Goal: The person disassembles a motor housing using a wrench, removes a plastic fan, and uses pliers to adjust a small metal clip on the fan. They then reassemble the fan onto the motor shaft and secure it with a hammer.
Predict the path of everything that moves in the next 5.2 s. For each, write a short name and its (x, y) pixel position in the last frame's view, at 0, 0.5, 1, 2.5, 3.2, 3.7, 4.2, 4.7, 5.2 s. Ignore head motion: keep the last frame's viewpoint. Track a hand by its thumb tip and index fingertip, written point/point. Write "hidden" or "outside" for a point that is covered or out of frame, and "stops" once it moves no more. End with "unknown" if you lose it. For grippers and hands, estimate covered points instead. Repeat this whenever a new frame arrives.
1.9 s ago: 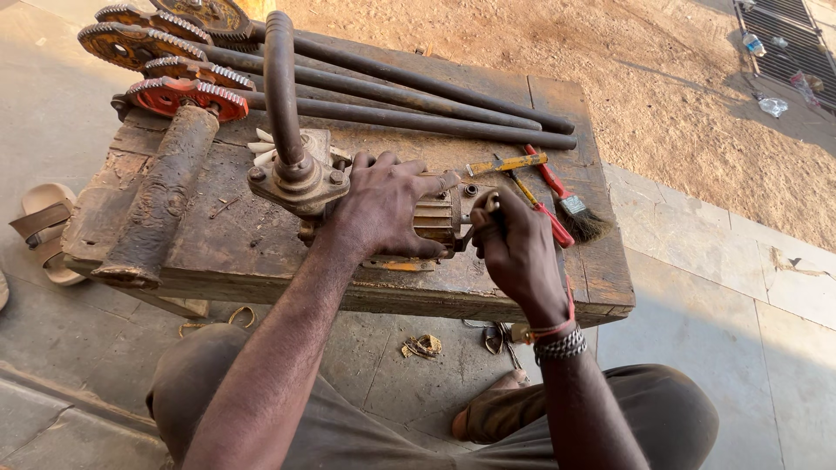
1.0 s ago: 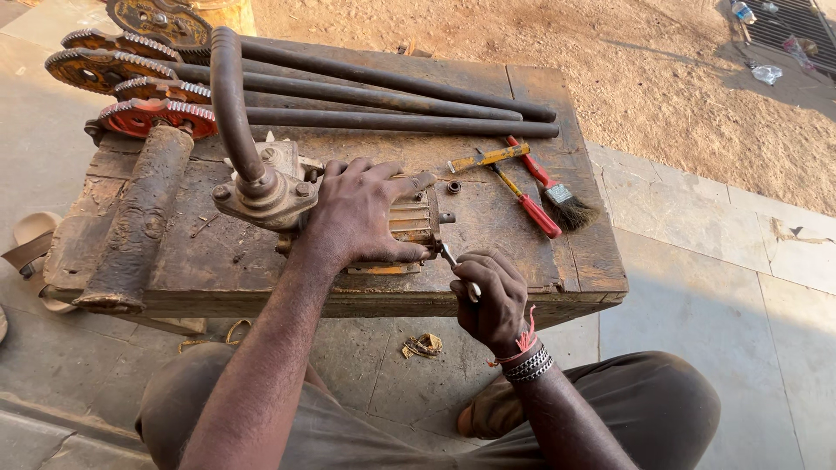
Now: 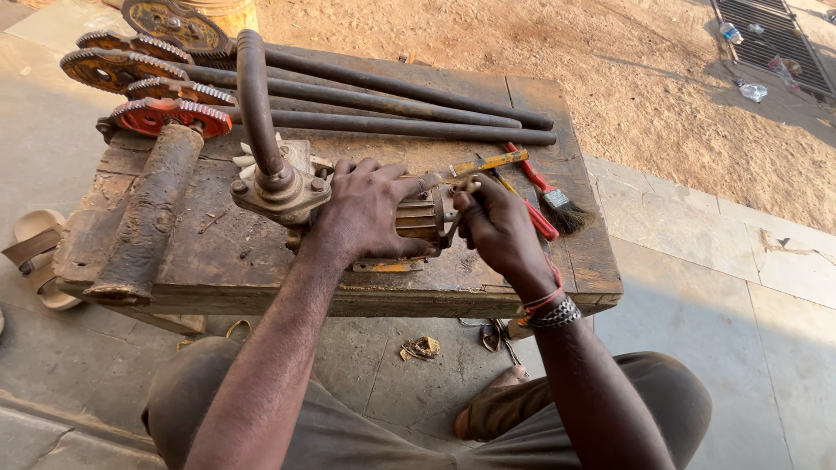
motor pump with ribbed housing and curved pipe: (353, 213) (349, 214) (335, 210) (299, 184) (300, 182) stops
small silver wrench: (458, 214) (504, 213) (466, 254) (430, 232) (434, 222) (426, 227) (441, 228) (455, 199) (436, 203)
left hand: (434, 265)/(420, 181) (430, 271)/(425, 167) (425, 265)/(405, 162) (390, 197)/(369, 124) (395, 205)/(372, 125) (397, 213)/(372, 126) (394, 206)/(369, 131) (404, 211)/(379, 128) (406, 208)/(382, 128)
right hand: (463, 195)/(465, 205) (494, 210)/(503, 216) (465, 253)/(471, 247) (429, 244)/(433, 246) (428, 230)/(431, 232) (424, 231)/(423, 226) (441, 236)/(446, 220) (454, 202)/(448, 195) (426, 201)/(426, 203)

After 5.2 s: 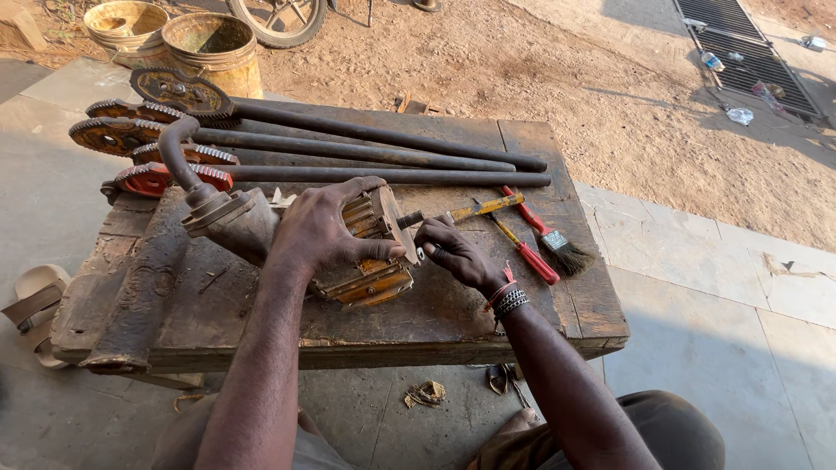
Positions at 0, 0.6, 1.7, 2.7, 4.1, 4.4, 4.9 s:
motor pump with ribbed housing and curved pipe: (303, 238) (303, 237) (303, 237) (324, 263) (341, 263) stops
small silver wrench: (431, 249) (429, 253) (428, 268) (493, 260) stops
yellow metal chisel: (486, 206) (486, 206) (486, 206) (474, 212) (489, 264) (488, 281) (500, 251)
left hand: (401, 263)/(377, 183) (399, 259)/(373, 186) (404, 257)/(371, 182) (435, 305)/(383, 201) (427, 317)/(402, 222) (428, 314)/(410, 215) (429, 310)/(406, 210)
right hand: (421, 249)/(421, 250) (422, 254)/(423, 248) (426, 261)/(435, 268) (481, 214)/(468, 204) (512, 255)/(535, 244) (506, 274)/(543, 259) (492, 225)/(453, 206)

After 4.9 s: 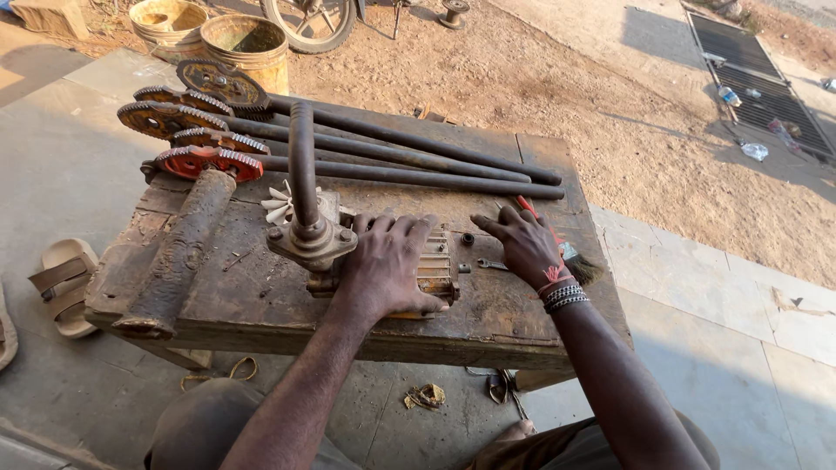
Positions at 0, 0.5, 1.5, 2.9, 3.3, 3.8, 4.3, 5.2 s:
motor pump with ribbed housing and curved pipe: (366, 258) (359, 266) (359, 265) (364, 234) (354, 240) (354, 244) (358, 240) (356, 236)
yellow metal chisel: (515, 258) (528, 229) stops
cream plastic fan: (285, 206) (285, 206) (285, 206) (285, 206) (283, 199) (149, 169) (474, 270) (478, 290)
left hand: (441, 312)/(426, 214) (441, 320)/(428, 219) (440, 319)/(429, 222) (265, 175)/(254, 166) (306, 217)/(282, 163) (172, 186)/(93, 133) (483, 298)/(512, 281) (466, 294)/(473, 264)
right hand: (508, 235)/(471, 215) (461, 276)/(464, 266) (468, 259)/(456, 271) (435, 327)/(457, 278) (407, 324)/(429, 248) (430, 306)/(434, 232) (453, 335)/(512, 250) (460, 325)/(492, 271)

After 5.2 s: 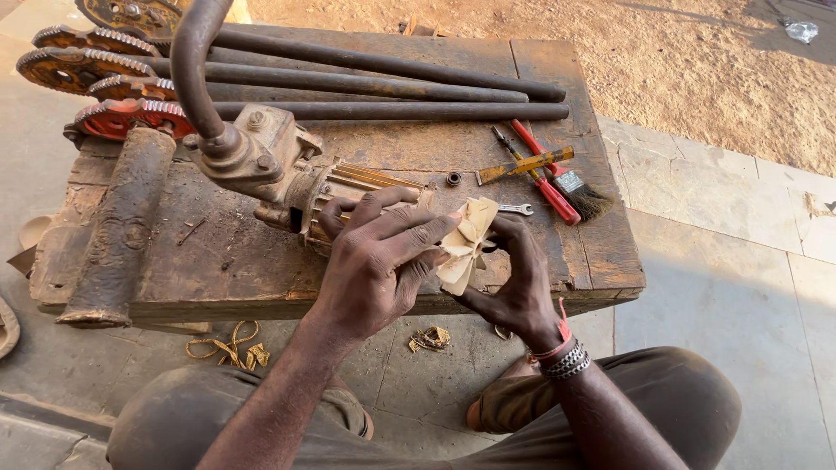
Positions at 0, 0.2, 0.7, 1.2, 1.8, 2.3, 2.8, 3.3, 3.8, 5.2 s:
cream plastic fan: (466, 244) (459, 253) (457, 257) (470, 244) (464, 225) (461, 227) (451, 225) (449, 225) (444, 224) (440, 218)
left hand: (449, 255)/(454, 220) (441, 248)/(446, 235) (440, 251)/(441, 237) (250, 155)/(104, 115) (252, 155)/(222, 145) (252, 160)/(224, 152) (251, 157)/(217, 147) (249, 157)/(217, 147) (247, 162)/(213, 153) (190, 221)/(176, 228)
right hand: (451, 283)/(482, 220) (451, 324)/(474, 234) (453, 319)/(464, 222) (453, 287)/(482, 208) (449, 273)/(470, 190) (447, 277)/(464, 198) (437, 274)/(452, 192) (438, 275)/(449, 196) (439, 289)/(462, 184) (544, 188)/(544, 170)

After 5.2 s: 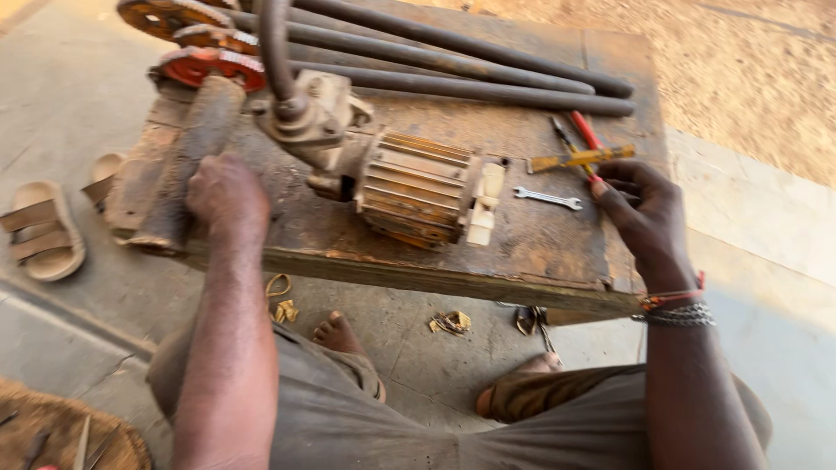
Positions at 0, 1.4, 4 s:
left hand: (247, 176)/(234, 181) (470, 250)/(471, 233) (477, 198)/(486, 173)
right hand: (596, 186)/(598, 168) (508, 253)/(522, 210) (381, 210)/(383, 209)

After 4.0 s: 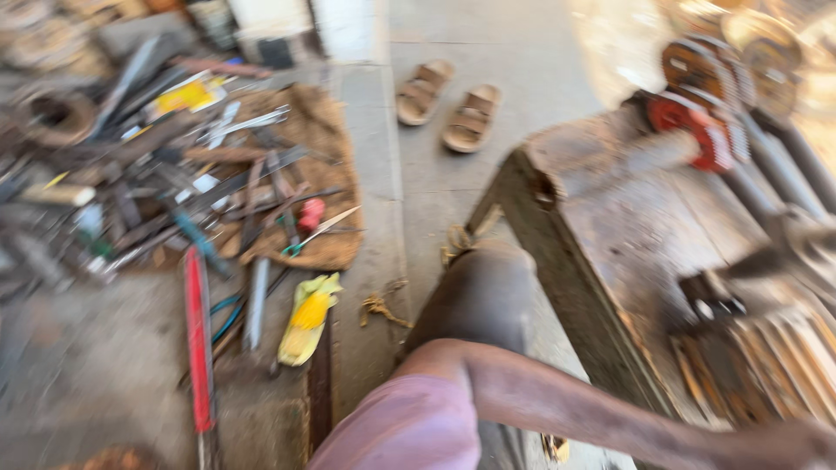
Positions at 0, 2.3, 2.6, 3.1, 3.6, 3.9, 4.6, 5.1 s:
thin metal cotter pin: hidden hidden hidden hidden (751, 403) (769, 428) stops
left hand: (834, 462)/outside (800, 308)/(810, 305) outside (830, 442)/outside (740, 380)/(748, 372) (786, 405)/(791, 398) (782, 410)/(786, 402) (789, 412)/(789, 403)
right hand: (677, 341)/(674, 341) outside outside/(786, 462) outside outside outside outside outside

